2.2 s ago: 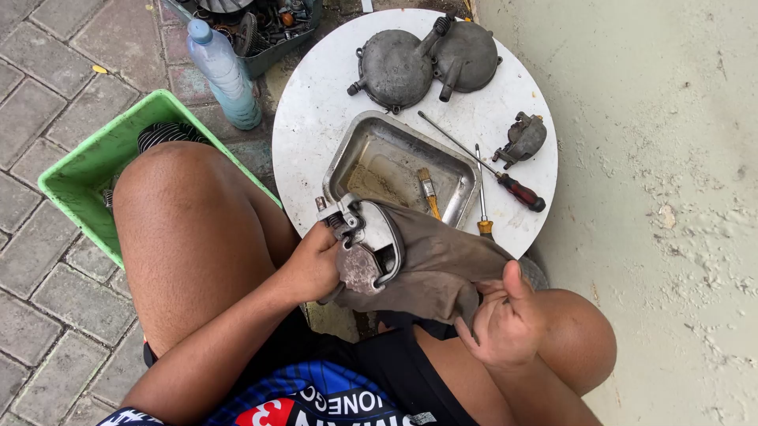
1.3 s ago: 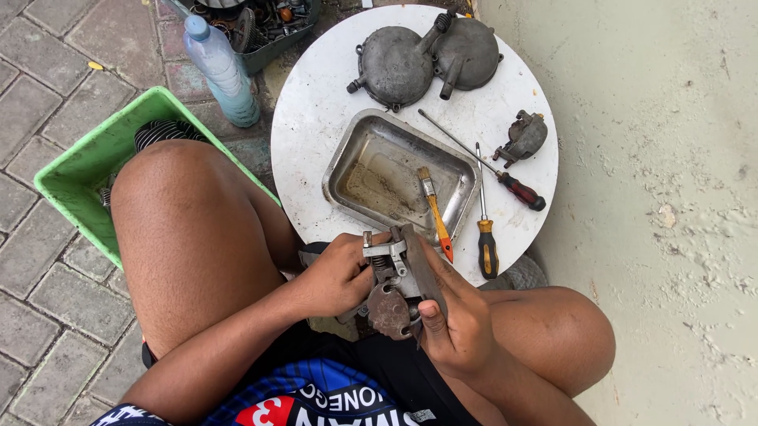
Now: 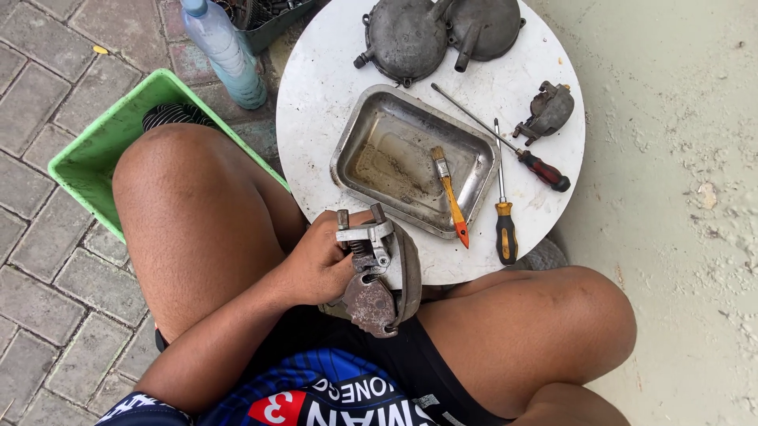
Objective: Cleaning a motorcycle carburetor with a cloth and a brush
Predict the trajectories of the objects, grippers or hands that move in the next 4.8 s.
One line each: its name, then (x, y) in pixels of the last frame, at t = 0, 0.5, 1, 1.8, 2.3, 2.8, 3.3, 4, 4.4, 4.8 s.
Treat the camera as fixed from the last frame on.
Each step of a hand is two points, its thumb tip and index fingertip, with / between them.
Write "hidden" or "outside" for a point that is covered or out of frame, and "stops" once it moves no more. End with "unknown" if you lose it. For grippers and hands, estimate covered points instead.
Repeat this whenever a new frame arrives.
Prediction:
grey metal carburetor part with spring and rusty plate: (374, 275) (376, 281) (375, 273) (406, 314) (357, 258) (387, 247) (426, 277) (381, 239) (402, 240) (398, 236)
grey-brown and black cloth: (407, 275) (412, 282) (409, 276) (426, 253) (421, 287) (414, 303) (398, 305) (440, 286) (439, 265) (410, 275)
left hand: (376, 241)/(393, 242) (382, 248)/(386, 255) (370, 241)/(374, 254) (402, 272)/(405, 281) (364, 243)/(378, 218) (374, 218)/(351, 179) (358, 293)/(423, 241) (379, 229)/(388, 203) (409, 247)/(399, 215) (403, 243)/(391, 209)

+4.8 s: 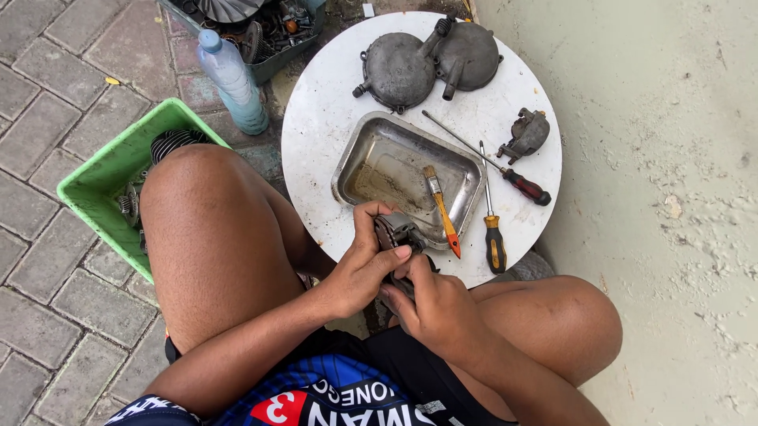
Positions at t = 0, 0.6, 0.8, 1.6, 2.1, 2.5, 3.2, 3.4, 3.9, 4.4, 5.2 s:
grey metal carburetor part with spring and rusty plate: (398, 240) (383, 259) (391, 263) (410, 267) (397, 240) (395, 251) (353, 232) (371, 248) (387, 238) (399, 251) (413, 259)
grey-brown and black cloth: (409, 278) (418, 264) (416, 259) (412, 221) (425, 295) (425, 300) (383, 308) (381, 308) (394, 280) (408, 312) (424, 319)
left hand: (403, 246)/(391, 217) (361, 207)/(417, 208) (369, 214)/(422, 196) (384, 230)/(427, 214) (370, 212)/(408, 197) (369, 213)/(390, 211) (335, 193)/(364, 195) (360, 212)/(388, 221) (386, 247)/(388, 184) (410, 276)/(406, 196) (410, 255)/(420, 213)
right hand: (386, 291)/(404, 273) (435, 300)/(435, 244) (391, 331)/(427, 234) (418, 314)/(421, 218) (406, 273)/(421, 232) (407, 277)/(425, 265) (381, 354)/(382, 289) (357, 348)/(360, 301) (407, 293)/(412, 233) (436, 255)/(406, 265) (457, 219)/(437, 222)

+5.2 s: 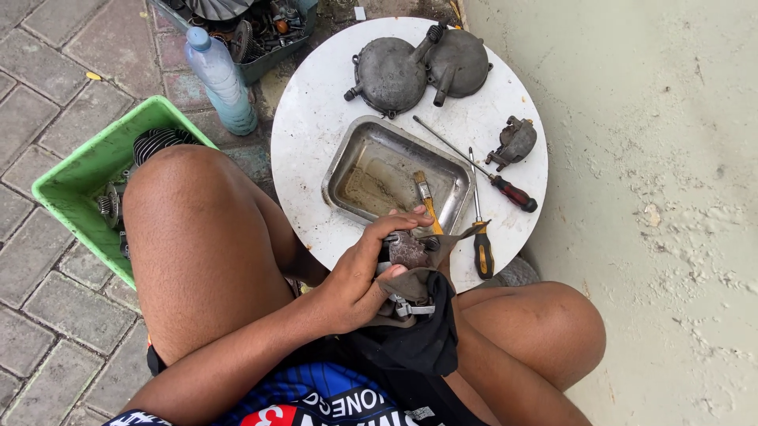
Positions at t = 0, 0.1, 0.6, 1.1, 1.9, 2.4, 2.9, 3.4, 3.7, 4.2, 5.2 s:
grey metal carburetor part with spring and rusty plate: (406, 266) (409, 268) (413, 277) (471, 282) (433, 255) (432, 241) (415, 235) (389, 217) (395, 205) (393, 207) (426, 295)
grey-brown and black cloth: (415, 325) (415, 326) (422, 331) (458, 328) (440, 317) (445, 307) (441, 295) (410, 286) (397, 263) (394, 260) (496, 349)
left hand: (407, 264)/(416, 222) (408, 263)/(422, 226) (426, 303)/(420, 230) (413, 310)/(438, 271) (444, 285)/(461, 230) (445, 264)/(466, 223) (403, 250)/(416, 219) (373, 207)/(369, 197) (386, 200)/(384, 176) (382, 207)/(382, 183) (362, 329)/(419, 248)
right hand: (449, 226)/(429, 229) (447, 228)/(428, 230) (446, 224)/(425, 223) (447, 227)/(424, 226) (466, 225)/(416, 223) (461, 214)/(412, 216) (466, 251)/(445, 227) (434, 277)/(432, 250) (421, 273)/(403, 247) (428, 272)/(406, 241) (458, 344)/(477, 343)

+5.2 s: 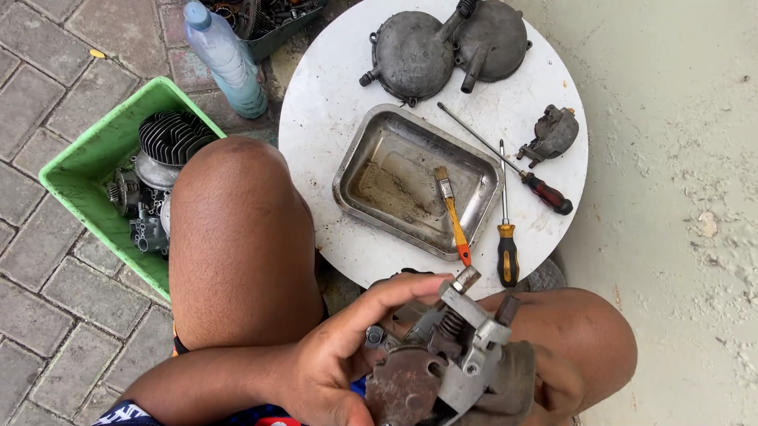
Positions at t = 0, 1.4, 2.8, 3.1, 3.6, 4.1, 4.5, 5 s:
grey metal carburetor part with spring and rusty plate: (441, 361) (421, 321) (412, 240) (407, 255) (408, 249) (393, 249) (379, 246) (386, 252)
grey-brown and black cloth: (516, 379) (450, 347) (468, 293) (457, 267) (425, 292) (436, 283) (427, 269) (405, 277)
left hand: (356, 421)/(434, 284) (364, 350)/(443, 308) (374, 228)/(420, 207) (384, 255)/(421, 242) (393, 293)/(413, 229) (412, 319)/(400, 212) (420, 304)/(391, 199) (405, 293)/(404, 205)
right hand: (474, 370)/(495, 368) (429, 344)/(452, 325) (489, 305)/(468, 285) (465, 281)/(456, 253) (441, 315)/(429, 288) (447, 285)/(448, 258) (432, 289)/(422, 262) (413, 292)/(400, 261)

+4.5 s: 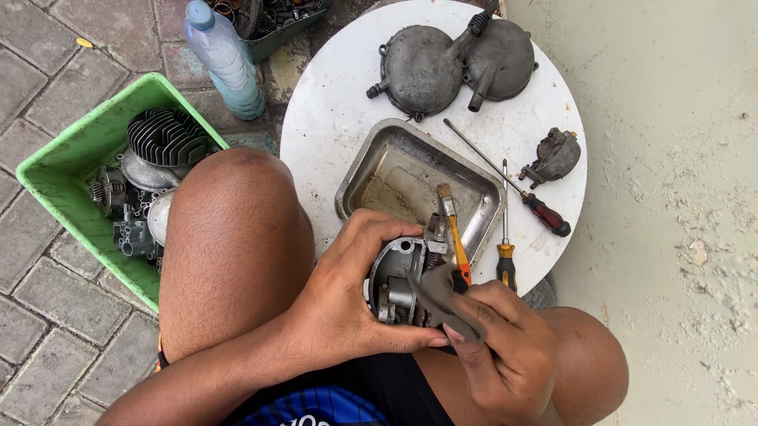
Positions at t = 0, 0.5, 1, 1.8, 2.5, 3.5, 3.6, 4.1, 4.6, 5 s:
grey metal carburetor part with spring and rusty plate: (403, 279) (407, 284) (417, 287) (411, 251) (389, 226) (409, 247) (410, 246) (405, 251) (385, 259) (431, 279)
grey-brown and black cloth: (448, 303) (426, 310) (427, 315) (405, 311) (416, 304) (403, 315) (393, 317) (397, 315) (431, 311) (439, 322)
left hand: (442, 341)/(417, 232) (423, 325)/(428, 238) (432, 305)/(442, 254) (413, 230)/(414, 212) (371, 196)/(395, 189) (399, 210)/(423, 198) (397, 214)/(423, 198) (403, 241)/(414, 213) (398, 248)/(400, 216) (416, 285)/(439, 219)
right hand: (453, 325)/(441, 294) (435, 328)/(420, 293) (418, 314)/(421, 328) (421, 270)/(428, 303) (430, 288)/(431, 244) (429, 280)/(414, 245) (412, 294)/(393, 267) (419, 316)/(396, 295) (471, 290)/(455, 302) (431, 296)/(451, 246)

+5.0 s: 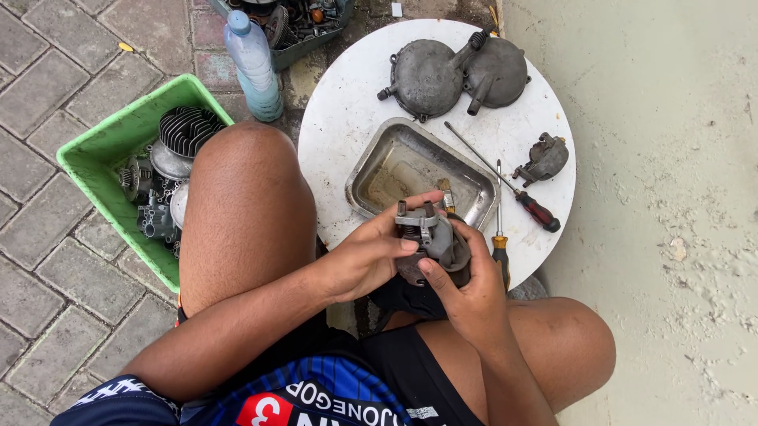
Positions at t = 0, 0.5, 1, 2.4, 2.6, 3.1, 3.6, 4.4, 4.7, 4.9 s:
grey metal carburetor part with spring and rusty plate: (426, 243) (428, 265) (398, 235) (392, 234) (394, 238) (395, 249) (399, 254) (400, 257) (391, 241) (417, 255)
grey-brown and black cloth: (432, 282) (408, 301) (427, 282) (429, 271) (427, 268) (420, 267) (423, 272) (431, 275) (427, 271) (444, 281)
left hand: (414, 241)/(435, 191) (429, 248)/(442, 220) (387, 204)/(412, 204) (372, 178)/(412, 209) (375, 178)/(414, 217) (358, 194)/(421, 220) (356, 214)/(432, 234) (365, 214)/(426, 233) (362, 217)/(411, 219) (407, 238)/(420, 240)
right hand: (426, 258)/(445, 217) (453, 234)/(432, 260) (419, 271)/(428, 255) (415, 264)/(432, 255) (416, 268)/(427, 243) (407, 285)/(408, 253) (411, 291)/(412, 260) (403, 298)/(435, 248) (452, 276)/(456, 289) (468, 287)/(472, 307)

